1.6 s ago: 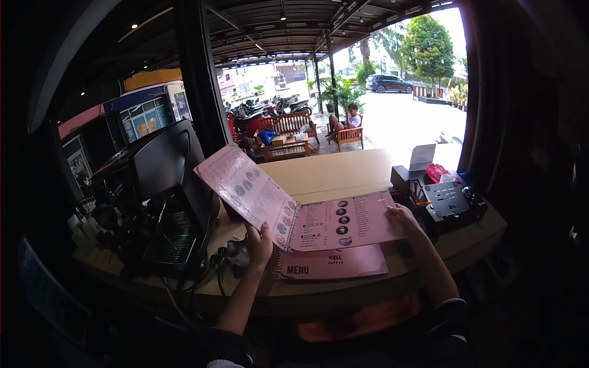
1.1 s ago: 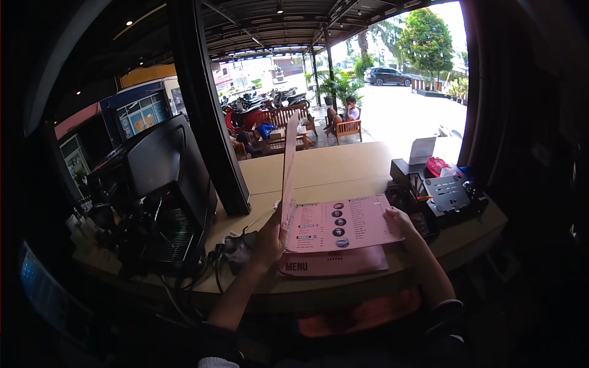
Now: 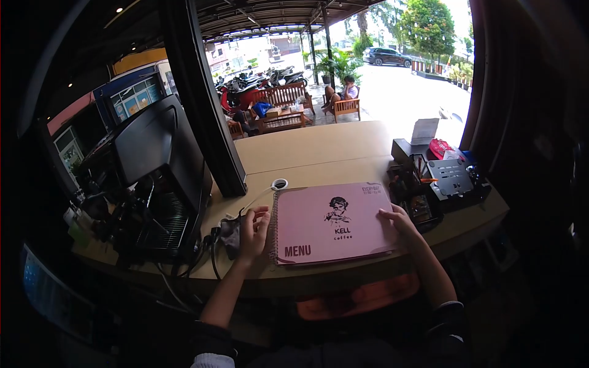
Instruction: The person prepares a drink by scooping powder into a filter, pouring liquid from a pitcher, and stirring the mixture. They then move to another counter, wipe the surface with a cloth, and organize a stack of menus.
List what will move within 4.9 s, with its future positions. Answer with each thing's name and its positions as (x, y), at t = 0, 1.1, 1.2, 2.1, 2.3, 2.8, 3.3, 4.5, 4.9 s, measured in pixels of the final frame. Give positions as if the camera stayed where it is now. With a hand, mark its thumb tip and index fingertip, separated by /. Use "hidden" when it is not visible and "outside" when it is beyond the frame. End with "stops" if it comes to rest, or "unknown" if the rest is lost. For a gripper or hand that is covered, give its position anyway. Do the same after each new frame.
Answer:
pink spiral-bound menu: (335, 223) (330, 224) (331, 225) (318, 216) (318, 223) (311, 230) (300, 223) (338, 158) (335, 153)
stack of pink menus: (331, 258) (339, 222) (339, 222) (310, 198) (312, 205) (303, 211) (288, 208) (338, 157) (334, 156)
left hand: (271, 214)/(270, 208) (278, 201)/(289, 214) (279, 202)/(289, 215) (277, 234)/(265, 205) (280, 248)/(271, 212) (281, 250)/(272, 212) (278, 245)/(262, 205) (311, 163)/(315, 165) (318, 174)/(307, 180)
right hand: (379, 207)/(376, 202) (370, 218)/(375, 209) (370, 216)/(375, 209) (361, 190)/(366, 174) (362, 205)/(366, 190) (337, 214)/(355, 156) (315, 208)/(310, 175) (350, 139)/(356, 146) (355, 147)/(361, 160)

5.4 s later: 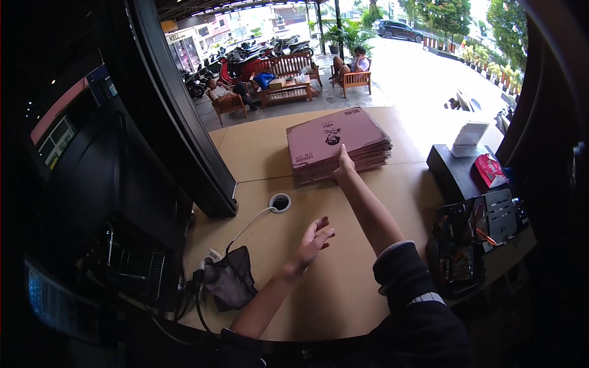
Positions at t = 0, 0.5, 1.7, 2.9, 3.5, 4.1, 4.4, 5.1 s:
pink spiral-bound menu: (335, 136) (328, 126) stops
dark grey cloth: (230, 279) (230, 279) (230, 279) (248, 306) (338, 309) (356, 327) (347, 338) (370, 265)
left hand: (331, 225)/(326, 217) (316, 247)/(316, 234) (265, 269)/(261, 254) (223, 283)/(229, 278) (328, 295)/(328, 291) (371, 331)/(370, 300) (363, 338)/(377, 313) (312, 228)/(299, 205)
right hand: (341, 140)/(341, 165) (331, 136)/(330, 142) (330, 144)/(326, 148) (239, 312)/(238, 302) (345, 311)/(349, 294) (368, 328)/(375, 304) (359, 330)/(366, 292) (388, 228)/(404, 199)

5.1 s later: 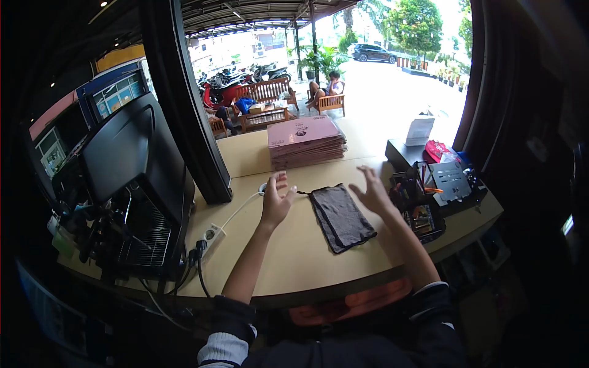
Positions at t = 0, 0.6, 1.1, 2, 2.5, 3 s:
dark grey cloth: (341, 217) (299, 192) (290, 191) (237, 261) (219, 284) (243, 237)
white power strip: (209, 239) (209, 239) (212, 238) (207, 225) stops
left hand: (294, 185)/(284, 170) (206, 248)/(199, 242) (217, 235)/(205, 222) (202, 238)/(188, 223) (202, 240)/(189, 224) (204, 243)/(191, 224)
right hand: (349, 185)/(358, 165) (287, 196)/(283, 183) (283, 193)/(279, 184) (234, 270)/(220, 260) (211, 294)/(197, 287) (230, 236)/(226, 224)

